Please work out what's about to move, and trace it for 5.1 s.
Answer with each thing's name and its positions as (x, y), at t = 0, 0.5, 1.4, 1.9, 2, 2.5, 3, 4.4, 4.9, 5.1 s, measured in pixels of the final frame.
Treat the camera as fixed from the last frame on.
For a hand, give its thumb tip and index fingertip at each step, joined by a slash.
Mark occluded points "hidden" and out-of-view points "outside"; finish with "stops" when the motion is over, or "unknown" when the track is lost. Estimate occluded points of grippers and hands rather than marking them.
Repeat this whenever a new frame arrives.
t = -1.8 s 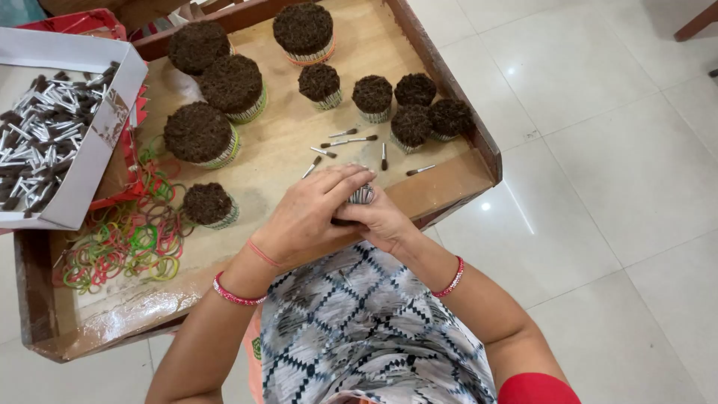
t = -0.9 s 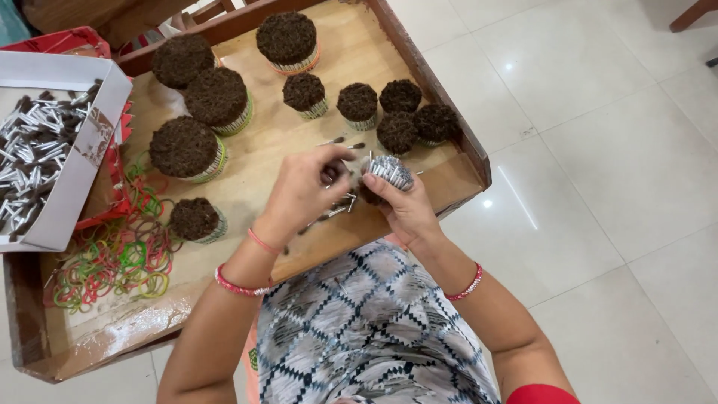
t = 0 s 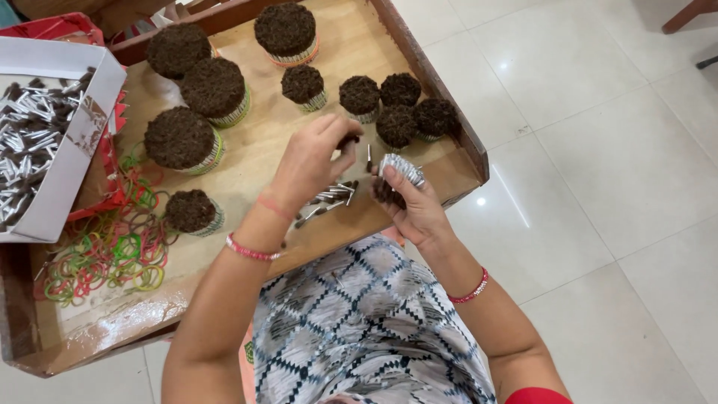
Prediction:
bundle of small metal-ferrule brushes: (398, 180) (385, 173) (377, 181) (357, 186) (357, 185) (352, 184) (341, 200) (405, 205) (341, 273) (351, 307)
left hand: (354, 151)/(355, 135) (287, 165)/(292, 154) (307, 173)/(300, 156) (329, 213)/(338, 196) (317, 210)/(322, 193) (316, 210)/(319, 190) (341, 235)/(328, 169) (381, 219)/(390, 201) (332, 310)/(335, 256) (337, 337)/(346, 294)
right hand: (390, 171)/(384, 166) (372, 173)/(369, 165) (363, 182)/(362, 175) (356, 178)/(349, 178) (348, 183)/(344, 179) (343, 183)/(339, 178) (331, 201)/(325, 184) (399, 200)/(389, 193) (328, 285)/(324, 243) (339, 318)/(331, 285)

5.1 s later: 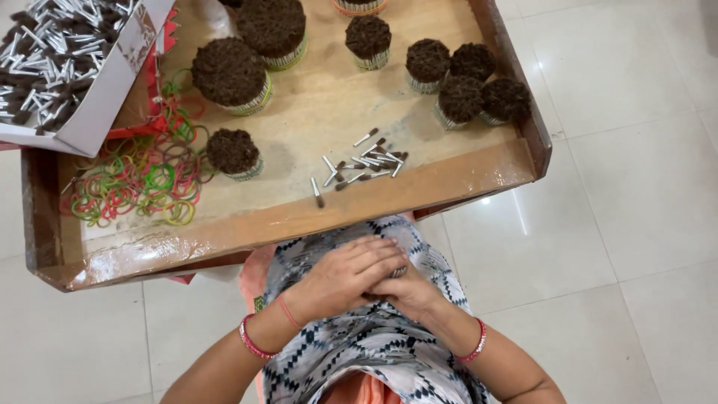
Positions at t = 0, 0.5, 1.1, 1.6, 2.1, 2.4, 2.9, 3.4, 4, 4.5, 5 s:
bundle of small metal-ferrule brushes: (392, 275) (408, 238) (420, 225) (402, 220) (413, 219) (419, 211) (426, 207) (411, 199) (441, 197) (434, 201) (441, 201)
left hand: (380, 300)/(401, 260) (314, 197)/(311, 181) (325, 184)/(326, 167) (344, 186)/(342, 168) (341, 169)/(351, 151) (344, 168)/(358, 152) (355, 158)/(359, 144) (367, 176)/(374, 156) (372, 182)/(369, 164) (402, 204)/(413, 176) (383, 155)/(394, 138)
right hand: (371, 284)/(366, 252) (384, 249)/(389, 225) (398, 229)/(403, 210) (380, 234)/(386, 210) (399, 228)/(400, 203) (407, 215)/(403, 197) (414, 212)/(411, 191) (402, 200)/(398, 191) (427, 199)/(432, 180) (416, 205)/(422, 183) (430, 200)/(429, 182)

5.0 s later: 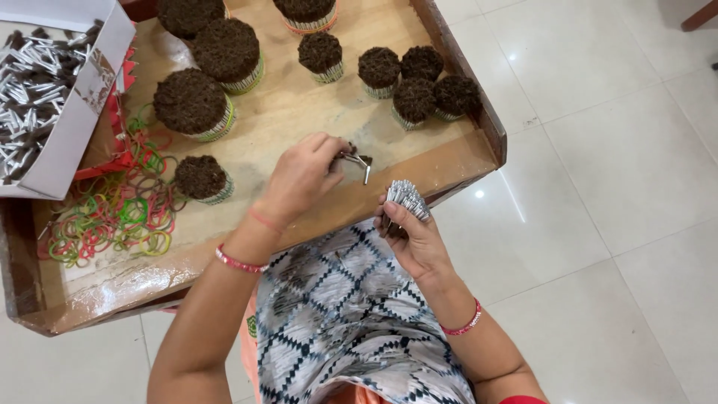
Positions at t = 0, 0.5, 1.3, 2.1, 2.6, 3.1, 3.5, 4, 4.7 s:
bundle of small metal-ferrule brushes: (404, 206) (367, 199) (381, 211) (395, 185) (396, 173) (362, 183) (359, 170) (336, 184) (367, 244)
left hand: (338, 170)/(346, 152) (351, 239)/(343, 196) (351, 186)/(354, 160) (358, 181)/(360, 167) (352, 171)/(355, 156) (354, 216)/(352, 154) (329, 209)/(305, 173) (301, 210)/(295, 199) (372, 278)/(378, 231)
right hand: (392, 208)/(392, 190) (357, 206)/(351, 195) (360, 228)/(359, 213) (385, 184)/(382, 174) (381, 176)/(383, 168) (350, 187)/(348, 171) (340, 168)/(337, 154) (320, 190)/(319, 170) (356, 259)/(350, 227)

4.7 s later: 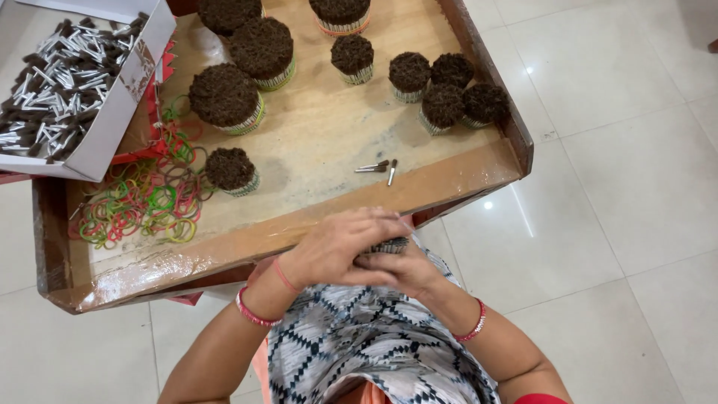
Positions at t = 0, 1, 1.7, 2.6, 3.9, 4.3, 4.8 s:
bundle of small metal-ferrule brushes: (385, 244) (451, 208) (429, 265) (382, 284) (292, 273) (306, 228) (299, 202)
left hand: (391, 276)/(401, 230) (381, 185)/(389, 174) (346, 275)/(354, 265) (373, 306)/(382, 261) (287, 316)/(275, 259) (136, 191)/(137, 175) (142, 175)/(128, 164)
right hand: (372, 258)/(367, 227) (436, 212)/(439, 191) (415, 266)/(418, 248) (369, 299)/(365, 272) (300, 284)/(289, 252) (285, 250)/(285, 220) (276, 226)/(277, 193)

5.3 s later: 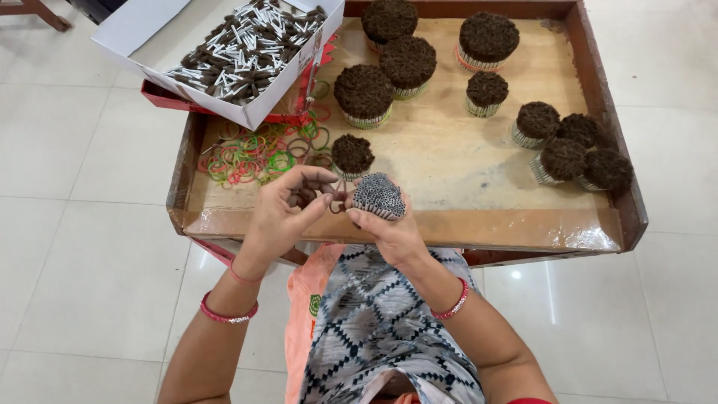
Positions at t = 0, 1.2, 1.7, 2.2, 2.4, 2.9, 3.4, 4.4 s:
bundle of small metal-ferrule brushes: (377, 199) (410, 231) (432, 213) (436, 219) (436, 234) (445, 238) (455, 201) (421, 184)
red rubber band: (338, 195) (427, 241) (403, 230) (433, 243) (436, 250) hidden hidden hidden
left hand: (328, 199)/(331, 178) (429, 268)/(414, 196) (397, 246)/(399, 191) (405, 256)/(420, 200) (423, 260)/(452, 210) (437, 268)/(466, 227) (456, 245)/(473, 186) (421, 209)/(409, 166)
right hand: (353, 214)/(359, 184) (388, 247)/(422, 205) (404, 221)/(440, 191) (411, 243)/(423, 209) (411, 250)/(417, 218) (416, 248)/(418, 211) (442, 218)/(456, 160) (437, 205)/(434, 174)

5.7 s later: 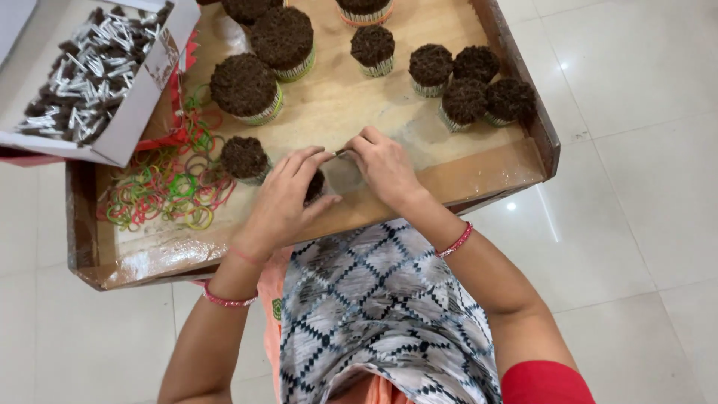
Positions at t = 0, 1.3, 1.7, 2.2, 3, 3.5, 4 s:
bundle of small metal-ferrule brushes: (309, 184) (304, 187) (308, 175) (307, 180) (329, 165) stops
small metal-ferrule brush: (339, 153) (318, 158) (354, 152) (327, 174) hidden hidden hidden
left hand: (335, 198)/(329, 154) (323, 193)/(315, 164) (326, 177)/(323, 162) (319, 165)/(323, 156) (345, 170)/(343, 147) (336, 178)/(345, 140) (338, 144)/(322, 114)
right hand: (345, 158)/(345, 153) (331, 156)/(319, 139) (358, 150)/(355, 145) (330, 179)/(331, 173) (378, 164)/(382, 156) (384, 164)/(388, 159) (388, 162)/(390, 157)

